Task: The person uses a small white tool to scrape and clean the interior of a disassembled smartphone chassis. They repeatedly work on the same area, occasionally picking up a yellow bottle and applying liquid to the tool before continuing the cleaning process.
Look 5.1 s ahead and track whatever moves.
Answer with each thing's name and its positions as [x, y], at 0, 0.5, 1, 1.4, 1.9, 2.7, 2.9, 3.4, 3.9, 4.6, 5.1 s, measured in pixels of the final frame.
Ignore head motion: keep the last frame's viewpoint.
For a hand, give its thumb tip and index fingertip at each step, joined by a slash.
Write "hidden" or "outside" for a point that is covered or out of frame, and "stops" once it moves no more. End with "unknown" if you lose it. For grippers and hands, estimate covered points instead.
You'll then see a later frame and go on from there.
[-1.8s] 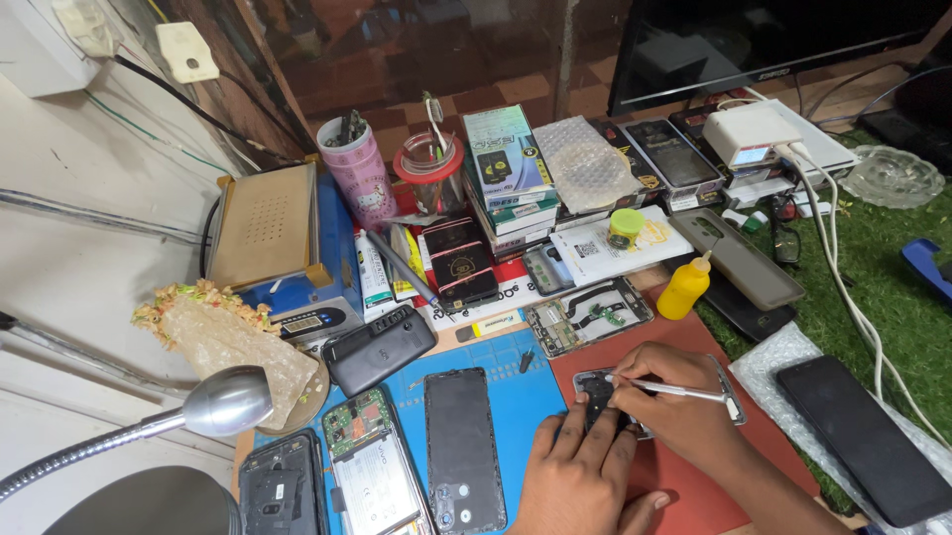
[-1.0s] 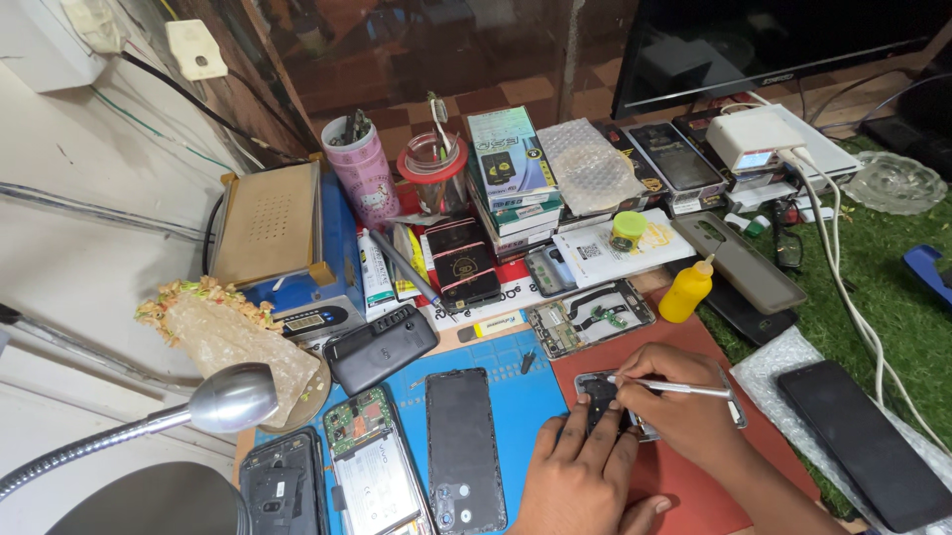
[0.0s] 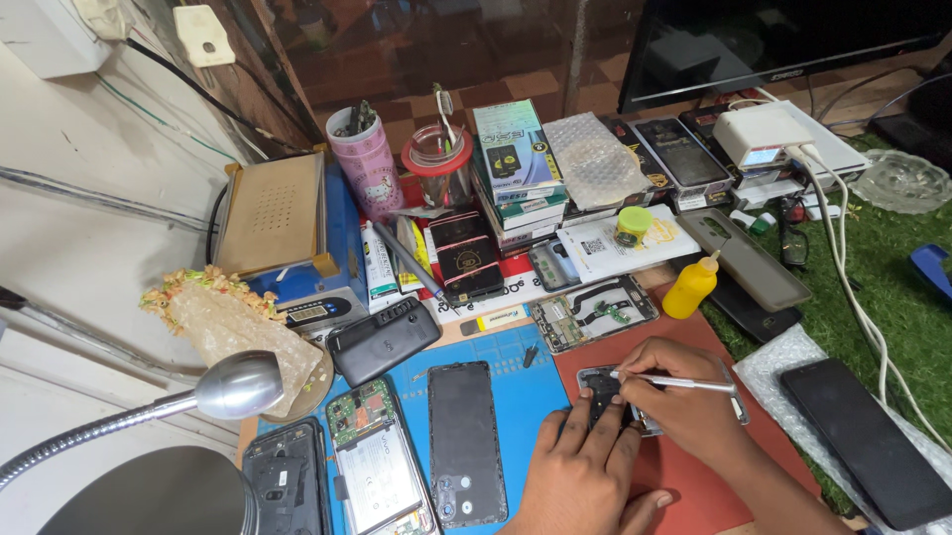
silver-white precision scraping knife: [672, 382] [675, 379] [673, 380] [679, 375] [676, 367] stops
right hand: [629, 380]/[634, 373] [631, 379]/[635, 372] [632, 378]/[634, 374] [636, 375]/[640, 371] [631, 370]/[638, 370] [625, 370]/[625, 366] [631, 364]/[631, 362] [627, 366]/[629, 365] [625, 368]/[618, 359] [626, 358]/[618, 354] [628, 366]/[619, 360]

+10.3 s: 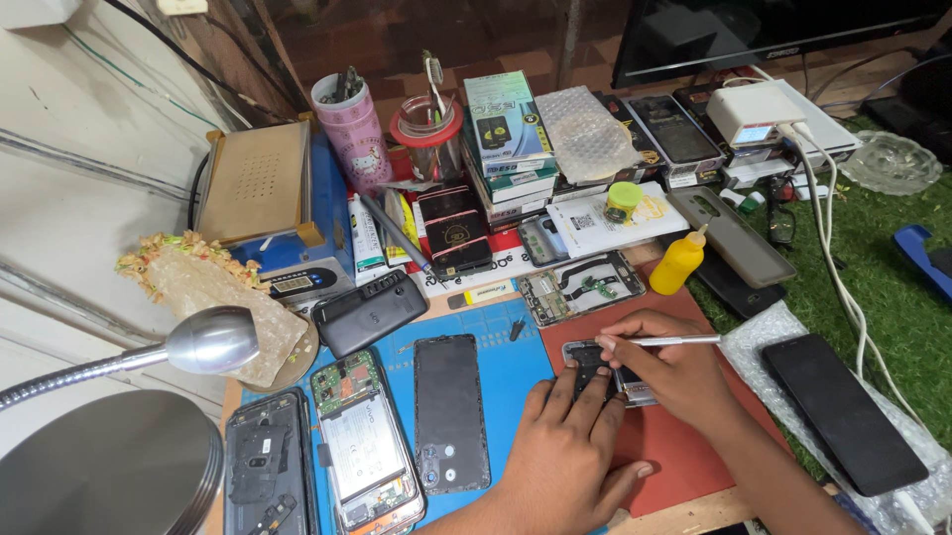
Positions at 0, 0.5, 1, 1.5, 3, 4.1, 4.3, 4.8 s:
right hand: [612, 345]/[604, 339] [604, 346]/[595, 336] [619, 342]/[613, 337] [613, 347]/[613, 344] [618, 347]/[623, 348] [622, 348]/[620, 347] stops

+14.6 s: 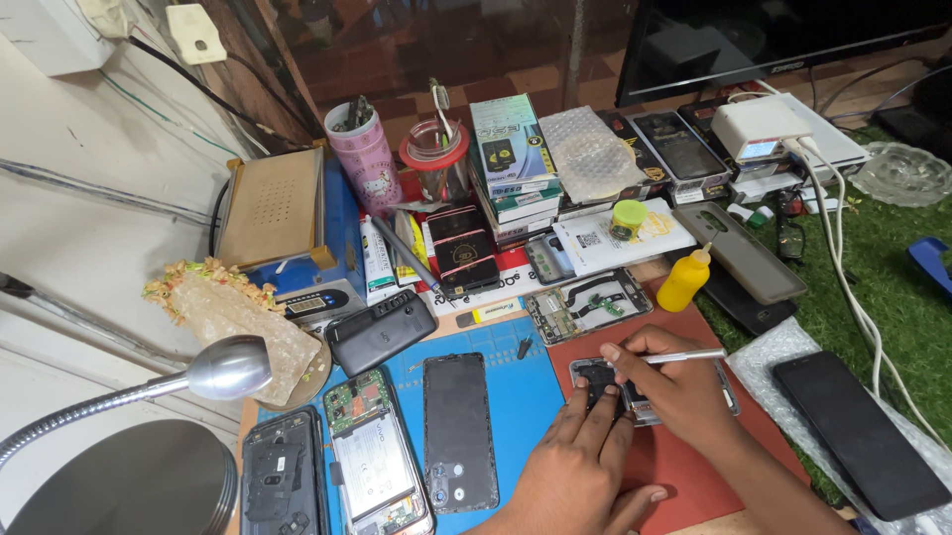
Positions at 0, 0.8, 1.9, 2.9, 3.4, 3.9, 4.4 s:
left hand: [661, 499]/[619, 417] [655, 502]/[614, 420] [616, 434]/[615, 420] stops
right hand: [610, 355]/[622, 371] [622, 357]/[629, 357] [619, 371]/[623, 367] stops

